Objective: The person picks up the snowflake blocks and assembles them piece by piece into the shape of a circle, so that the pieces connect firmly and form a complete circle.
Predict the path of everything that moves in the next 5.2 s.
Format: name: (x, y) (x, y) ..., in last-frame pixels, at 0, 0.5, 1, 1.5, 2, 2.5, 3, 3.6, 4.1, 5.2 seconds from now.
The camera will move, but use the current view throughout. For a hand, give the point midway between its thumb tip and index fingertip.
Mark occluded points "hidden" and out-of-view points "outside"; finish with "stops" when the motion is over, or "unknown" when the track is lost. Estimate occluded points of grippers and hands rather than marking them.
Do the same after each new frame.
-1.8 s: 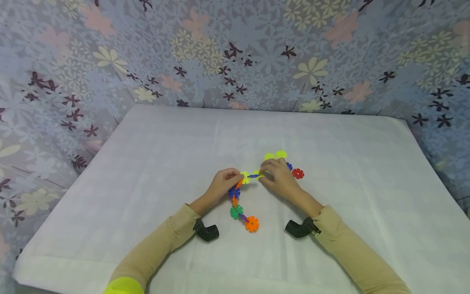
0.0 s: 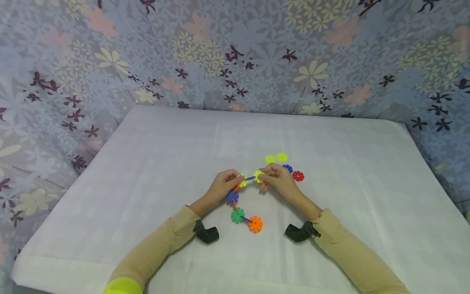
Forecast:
multicolored chain of snowflake blocks: (233, 198) (232, 198) (232, 200) (231, 204) (230, 206) (228, 206) (231, 206) (232, 207) stops
yellow snowflake block: (259, 176) (258, 178) (254, 175) (252, 178) (253, 182) (253, 182) (250, 177) stops
blue snowflake block: (288, 169) (288, 169) (288, 169) (288, 169) (287, 168) (287, 168) (288, 168) (266, 171) (261, 175) (257, 175)
right hand: (265, 174) (263, 176) (263, 173) (264, 175) (283, 176) (289, 169) (287, 168) (273, 171) (268, 176) (273, 169)

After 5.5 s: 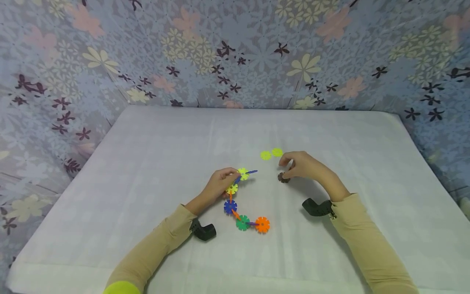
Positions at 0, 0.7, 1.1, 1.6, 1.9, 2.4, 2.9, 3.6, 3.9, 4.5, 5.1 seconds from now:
brown snowflake block: (283, 177) (272, 173) (265, 166) (260, 168) (259, 168) (259, 171) (258, 172) (258, 173) (258, 174) (258, 170) (258, 176)
yellow snowflake block: (266, 155) (266, 155) (266, 155) (266, 155) (266, 155) (266, 155) (266, 155) (266, 155) (266, 155) (266, 155) (262, 169)
right hand: (286, 171) (279, 171) (274, 167) (267, 166) (266, 167) (265, 170) (265, 172) (265, 173) (264, 173) (267, 163) (272, 168)

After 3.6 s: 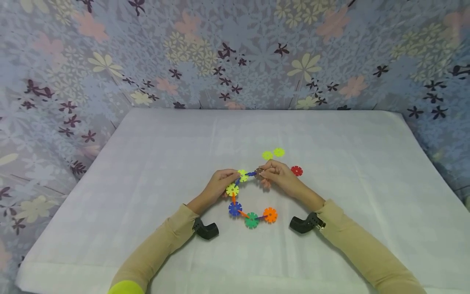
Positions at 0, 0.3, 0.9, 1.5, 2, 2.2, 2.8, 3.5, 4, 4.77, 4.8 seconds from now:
multicolored chain of snowflake blocks: (235, 210) (235, 209) (236, 209) (235, 210) (237, 209) (239, 210) (243, 218) (243, 218) (246, 221) stops
yellow snowflake block: (242, 176) (243, 175) (242, 174) (243, 176) (242, 175) (240, 174) (236, 186) stops
blue snowflake block: (251, 174) (252, 173) (250, 172) (251, 176) (249, 173) (247, 172) (242, 180) stops
brown snowflake block: (259, 173) (260, 173) (259, 170) (260, 176) (257, 172) (255, 171) (250, 176) stops
yellow snowflake block: (267, 155) (267, 155) (267, 155) (264, 169) (267, 170) (266, 168) (261, 172) (258, 173) (257, 176) stops
right hand: (266, 173) (266, 173) (268, 163) (273, 168) (271, 171) (272, 170) (265, 175) (267, 175) (266, 180) (262, 176) (262, 175)

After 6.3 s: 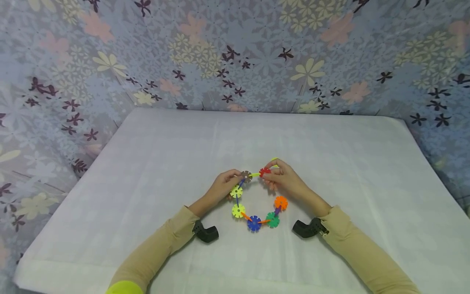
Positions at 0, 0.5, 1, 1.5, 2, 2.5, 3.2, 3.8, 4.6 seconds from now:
multicolored chain of snowflake blocks: (254, 224) (253, 223) (255, 224) (258, 225) (267, 227) (267, 228) (268, 229) stops
yellow snowflake block: (236, 192) (237, 192) (238, 193) (238, 194) (239, 201) (239, 204) (237, 208) (236, 211) (237, 212)
blue snowflake block: (241, 183) (241, 183) (241, 184) (243, 185) (241, 190) (241, 193) (239, 198) (236, 201) (237, 202)
brown snowflake block: (247, 176) (246, 175) (247, 177) (247, 178) (243, 184) (242, 187) (240, 191) stops
yellow snowflake block: (255, 175) (255, 174) (255, 175) (255, 175) (248, 178) (247, 181) (246, 184) (243, 185) (242, 185)
red snowflake block: (265, 173) (265, 171) (264, 173) (263, 172) (254, 173) (255, 175) (252, 177) (249, 179) (248, 180)
yellow snowflake block: (275, 161) (275, 161) (275, 161) (275, 161) (275, 162) (277, 168) (264, 176) (258, 178) (258, 178)
right hand: (270, 171) (272, 172) (270, 173) (267, 172) (276, 163) (280, 169) (269, 179) (264, 180) (280, 188)

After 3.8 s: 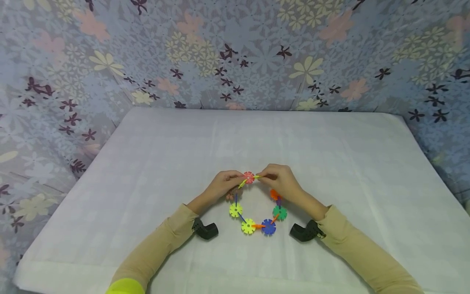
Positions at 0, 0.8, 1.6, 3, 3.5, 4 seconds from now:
multicolored chain of snowflake blocks: (269, 227) (270, 228) (276, 214) (271, 217) stops
right hand: (264, 178) (279, 186) (271, 176) (270, 179) (271, 177) (274, 209)

